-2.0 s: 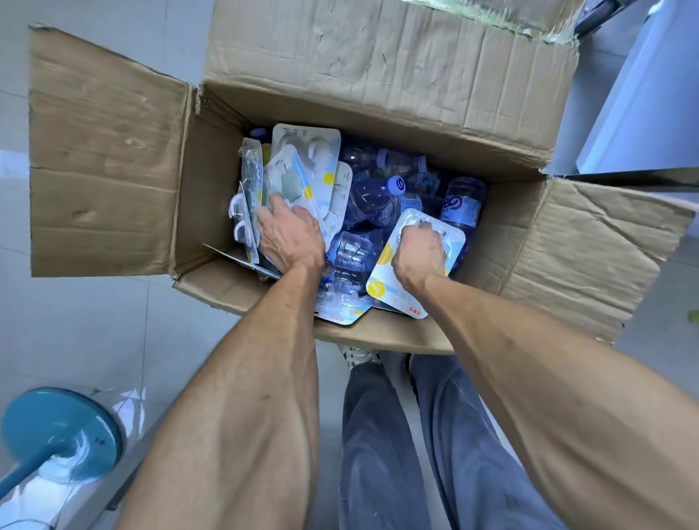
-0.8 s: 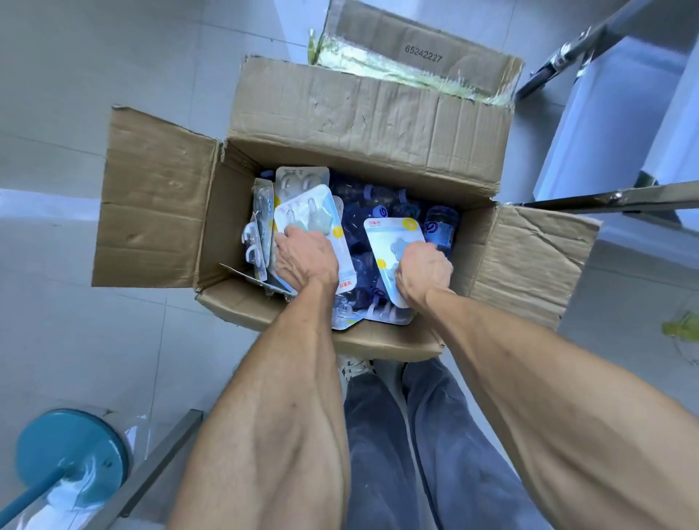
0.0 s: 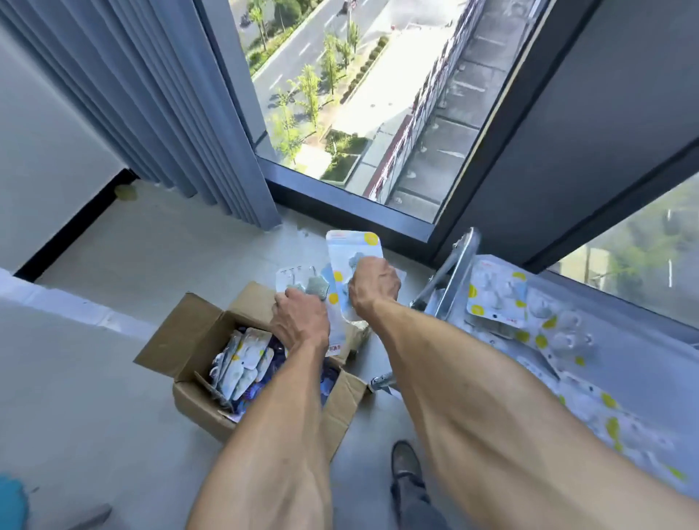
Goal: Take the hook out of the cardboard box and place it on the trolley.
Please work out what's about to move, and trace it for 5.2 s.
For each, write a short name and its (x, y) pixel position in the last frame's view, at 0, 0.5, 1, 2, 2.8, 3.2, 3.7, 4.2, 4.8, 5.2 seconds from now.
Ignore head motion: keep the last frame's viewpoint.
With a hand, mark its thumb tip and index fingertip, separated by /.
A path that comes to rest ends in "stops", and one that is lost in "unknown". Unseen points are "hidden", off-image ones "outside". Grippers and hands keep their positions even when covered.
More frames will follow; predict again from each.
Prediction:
green hexagon hook pack: (310, 302) (431, 317) (565, 330) (601, 360) stops
blue flower hook pack: (356, 271) (502, 291) (653, 333) (690, 391) (687, 400) stops
white oval hook pack: (255, 346) (255, 346) (255, 346) (255, 346) (255, 346) (255, 346) (255, 346) (255, 346) (253, 347) (275, 365)
left hand: (300, 297)/(295, 300) (451, 313)/(439, 314) (609, 334)/(597, 334) (630, 352)/(619, 349) (403, 380)/(388, 374) (272, 415)/(268, 405) (257, 384)/(250, 383) (245, 375)/(236, 369) (223, 364)/(215, 362) (229, 360)/(223, 360)
right hand: (365, 280)/(362, 276) (519, 302)/(522, 298) (679, 345)/(674, 346) outside (459, 381)/(454, 374) (329, 399)/(330, 397) (294, 372)/(299, 371) (281, 369)/(284, 370) (258, 358)/(261, 362) (278, 381)/(279, 392)

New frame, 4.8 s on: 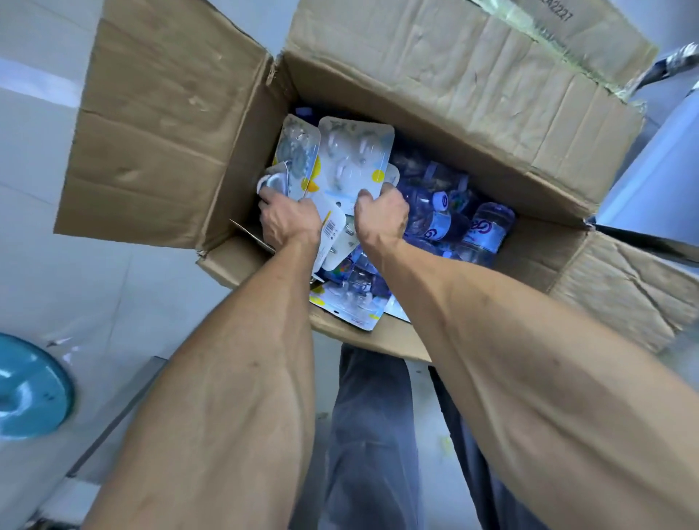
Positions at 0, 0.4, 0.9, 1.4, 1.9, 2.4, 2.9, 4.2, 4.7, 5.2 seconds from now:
white oval hook pack: (275, 188) (296, 202) (310, 212) (338, 213) (474, 169) hidden hidden outside outside outside
white oval hook pack: (352, 164) (413, 211) (422, 231) (451, 251) outside hidden hidden hidden hidden hidden
left hand: (290, 203)/(267, 196) (303, 195)/(286, 192) (320, 212)/(301, 200) (355, 207)/(334, 203) (616, 123)/(530, 145) unknown
right hand: (369, 193)/(371, 198) (420, 242)/(422, 265) (419, 230)/(425, 239) (459, 255)/(459, 237) outside unknown

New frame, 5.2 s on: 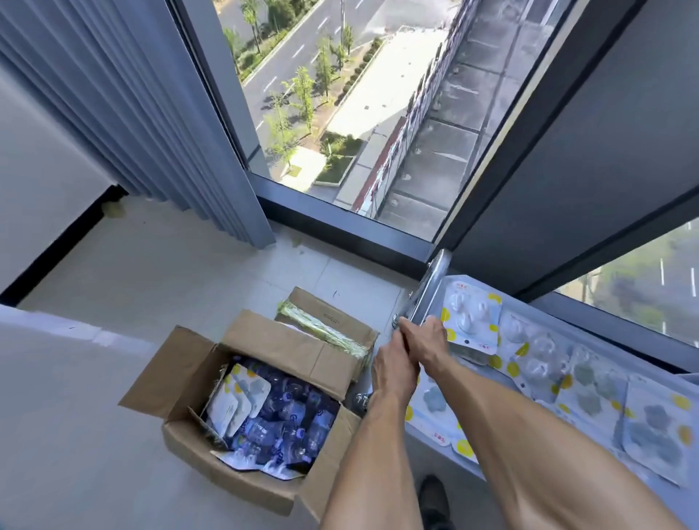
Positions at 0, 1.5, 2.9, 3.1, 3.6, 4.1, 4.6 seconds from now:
white oval hook pack: hidden (563, 420) (551, 374) (554, 361) (556, 342) (572, 339) (572, 339)
left hand: (409, 351)/(407, 345) (452, 338)/(436, 299) (556, 379)/(543, 344) (559, 369)/(546, 333) (563, 348)/(546, 312) (599, 339)/(553, 299) (521, 378)/(485, 352)
right hand: (401, 320)/(414, 334) (556, 366)/(564, 358) (610, 402)/(641, 362) (607, 385)/(636, 347) (614, 357)/(628, 321) (636, 351)/(641, 339) (575, 349)/(560, 339)

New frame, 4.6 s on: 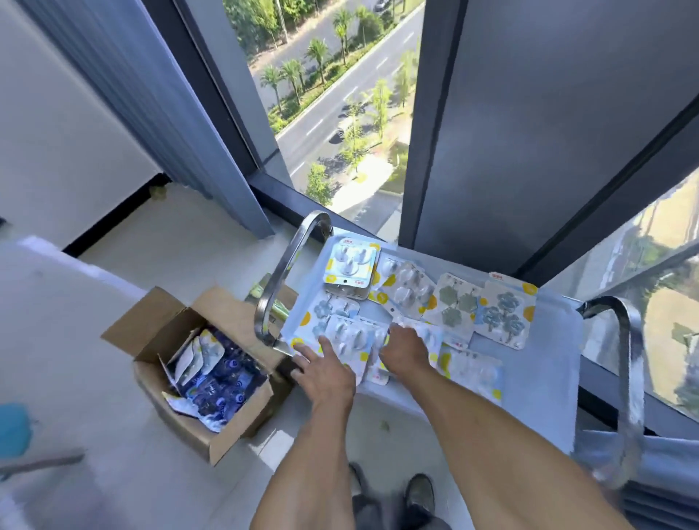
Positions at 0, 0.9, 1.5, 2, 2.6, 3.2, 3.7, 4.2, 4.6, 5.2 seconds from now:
green hexagon hook pack: hidden hidden (192, 355) (192, 355) (196, 375) (184, 374) (169, 362) (130, 335) (145, 296) (298, 319)
green hexagon hook pack: hidden (201, 349) (201, 349) (202, 347) (220, 360) (218, 365) (201, 355) (170, 312) (207, 284) (362, 322)
left hand: (341, 364)/(319, 336) (166, 411)/(154, 403) (169, 373)/(165, 370) (179, 369)/(176, 367) (186, 380)/(186, 380) (177, 375)/(175, 381) (161, 366)/(157, 368) (122, 344)/(123, 344) (124, 311)/(128, 307) (286, 326)/(292, 323)
right hand: (391, 347)/(389, 338) (189, 393)/(197, 394) (192, 364)/(194, 364) (191, 366)/(196, 362) (222, 371)/(230, 370) (215, 369)/(214, 370) (197, 355)/(195, 350) (163, 308)/(167, 305) (198, 280)/(207, 274) (363, 312)/(374, 307)

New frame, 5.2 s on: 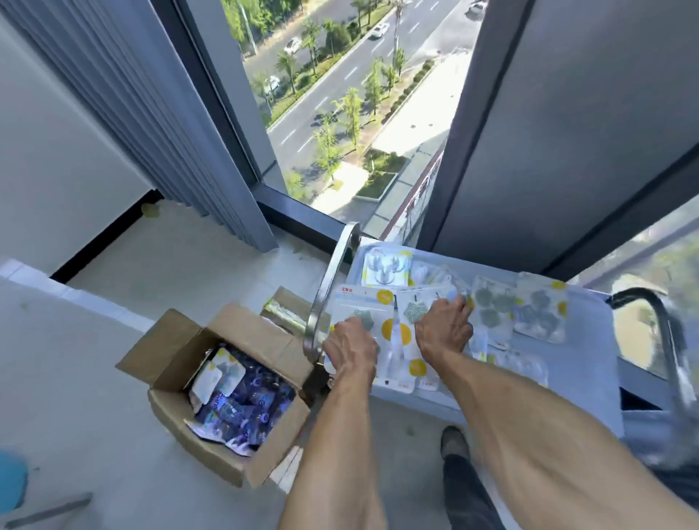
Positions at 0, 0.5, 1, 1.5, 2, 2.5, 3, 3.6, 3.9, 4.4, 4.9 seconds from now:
green hexagon hook pack: (360, 330) (497, 296) (499, 308) (502, 306) (502, 306) hidden hidden hidden hidden hidden hidden
green hexagon hook pack: (427, 328) (589, 315) (556, 318) (557, 320) (557, 320) hidden hidden hidden hidden hidden hidden
blue flower hook pack: (227, 370) (227, 370) (227, 370) (227, 370) (227, 370) (227, 370) (227, 370) (232, 367) (234, 376) (262, 390) (271, 397)
left hand: (358, 337)/(359, 334) (507, 296)/(499, 294) (504, 305)/(499, 306) (443, 306)/(433, 300) (238, 412)/(226, 401) (158, 457)/(150, 450) (203, 413)/(199, 413) (218, 394)/(214, 391) (210, 394)/(204, 379) (202, 397)/(203, 388) (219, 406)/(214, 401)
right hand: (431, 319)/(439, 313) (594, 306)/(595, 305) (567, 309)/(566, 313) (519, 307)/(519, 304) (299, 387)/(301, 377) (210, 404)/(210, 403) (233, 387)/(237, 384) (237, 372)/(237, 372) (236, 377)/(237, 378) (258, 398)/(260, 388) (260, 393)/(266, 392)

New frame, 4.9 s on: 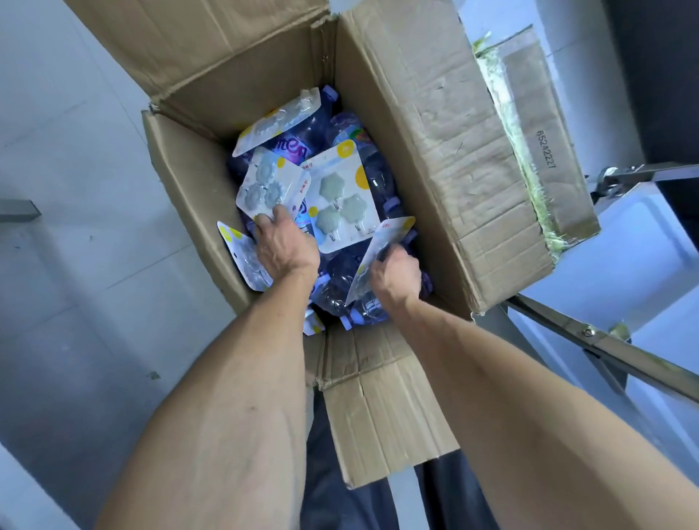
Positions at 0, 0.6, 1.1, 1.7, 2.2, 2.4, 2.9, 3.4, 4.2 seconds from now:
round blue hook pack: (274, 189) (286, 191) (300, 186) (302, 185) (299, 189) (281, 163) (280, 185) hidden outside
blue flower hook pack: (379, 259) (379, 257) (379, 266) (381, 255) (376, 265) (362, 252) (572, 162) hidden outside
left hand: (293, 236)/(283, 217) (289, 189)/(285, 194) (293, 187)/(268, 198) (291, 176)/(275, 178) (292, 190)/(277, 187) (277, 166)/(261, 164) (279, 183)/(188, 145) unknown
right hand: (381, 260)/(387, 259) (380, 266)/(372, 271) (383, 275)/(374, 267) (384, 275)/(374, 266) (373, 267)/(368, 262) (364, 257)/(361, 249) outside unknown

